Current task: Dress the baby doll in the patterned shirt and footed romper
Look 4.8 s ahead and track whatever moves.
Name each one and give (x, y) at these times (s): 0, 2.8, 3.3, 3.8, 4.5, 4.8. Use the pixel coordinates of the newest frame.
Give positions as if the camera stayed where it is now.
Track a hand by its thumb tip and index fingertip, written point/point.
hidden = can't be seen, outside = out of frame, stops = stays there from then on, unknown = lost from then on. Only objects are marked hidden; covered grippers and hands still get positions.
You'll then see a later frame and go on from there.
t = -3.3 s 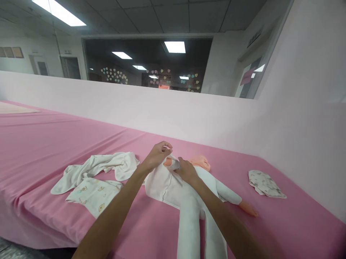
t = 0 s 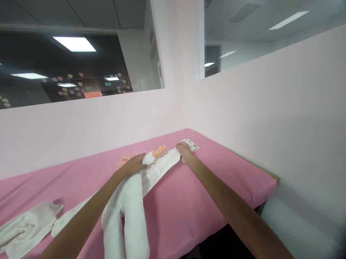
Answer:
baby doll: (130, 189) hidden hidden hidden (124, 200) (124, 200)
white patterned baby shirt: (151, 175) (151, 176) (144, 180) (143, 182) (129, 190) (130, 200)
right hand: (175, 146)/(175, 146) (156, 168)/(151, 166) (150, 192)/(143, 180) (155, 205)/(155, 208) (128, 213)/(124, 212) (132, 176)/(139, 172)

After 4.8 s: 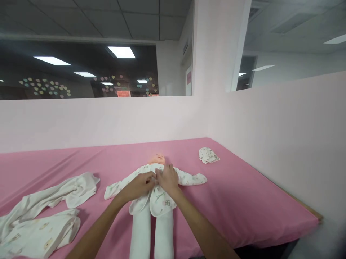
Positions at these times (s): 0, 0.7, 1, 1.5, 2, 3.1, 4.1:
white patterned baby shirt: (156, 190) (157, 183) (156, 183) (156, 185) (154, 185) (154, 186) (157, 179)
left hand: (155, 180)/(156, 183) (148, 164)/(149, 168) (150, 163)/(151, 167) (153, 164)/(153, 168) (152, 167)/(151, 170) (152, 166)/(149, 170) (149, 171)/(152, 174)
right hand: (158, 170)/(163, 168) (164, 158)/(161, 162) (160, 158)/(158, 163) (155, 163)/(152, 163) (152, 167)/(149, 166) (155, 168)/(152, 166) (167, 180)/(165, 175)

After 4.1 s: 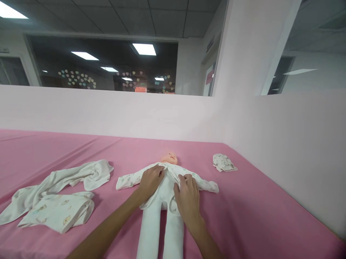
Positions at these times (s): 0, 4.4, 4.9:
left hand: (161, 170)/(164, 173) (161, 177)/(160, 177) (158, 185)/(154, 179)
right hand: (179, 183)/(178, 178) (165, 193)/(165, 187) (183, 206)/(184, 201)

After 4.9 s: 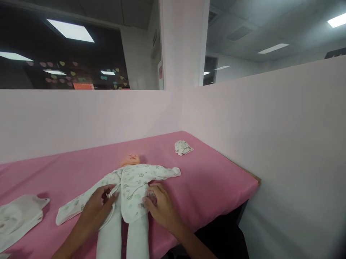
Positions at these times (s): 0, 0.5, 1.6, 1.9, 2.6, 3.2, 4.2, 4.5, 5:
baby doll: (128, 196) (128, 196) (128, 196) (128, 196) (128, 196) (128, 196) (128, 187) (132, 174) (132, 172)
white patterned baby shirt: (129, 187) (125, 180) (124, 182) (123, 183) (121, 184) (121, 183) (127, 181) (131, 169) (132, 166)
left hand: (117, 191)/(113, 186) (115, 195)/(118, 195) (116, 199)/(122, 200) (116, 200)/(123, 199) (116, 197)/(119, 203) (118, 191)/(116, 201) (118, 173)/(122, 178) (122, 163)/(127, 166) (123, 162)/(127, 164)
right hand: (146, 199)/(147, 194) (125, 199)/(126, 195) (129, 192)/(123, 191) (129, 192)/(123, 194) (122, 201)/(113, 201) (123, 201)/(118, 190) (141, 171)/(143, 170) (143, 162)/(144, 159) (148, 161)/(149, 160)

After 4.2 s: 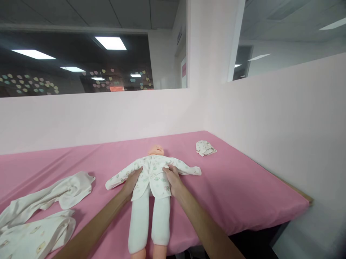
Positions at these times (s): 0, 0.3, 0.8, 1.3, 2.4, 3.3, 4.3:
baby doll: (152, 180) (156, 169) (157, 167) stops
white patterned baby shirt: (152, 174) (156, 164) stops
white patterned footed romper: (205, 148) (205, 148) (205, 148) (203, 146) (206, 218) (199, 236) outside
left hand: (145, 166)/(148, 171) (148, 157)/(152, 161) (149, 156)/(151, 159) (144, 159)/(147, 160) (190, 183)/(193, 179) (209, 239)/(194, 188) (160, 217)/(165, 223)
right hand: (164, 168)/(166, 166) (166, 159)/(166, 156) (171, 159)/(171, 157) (204, 153)/(205, 152) (221, 168)/(211, 172) (204, 179)/(199, 197) (219, 222)/(219, 225)

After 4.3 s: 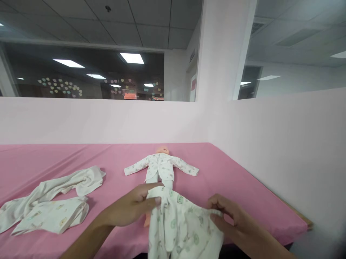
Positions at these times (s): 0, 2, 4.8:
white patterned footed romper: (183, 227) hidden (197, 230)

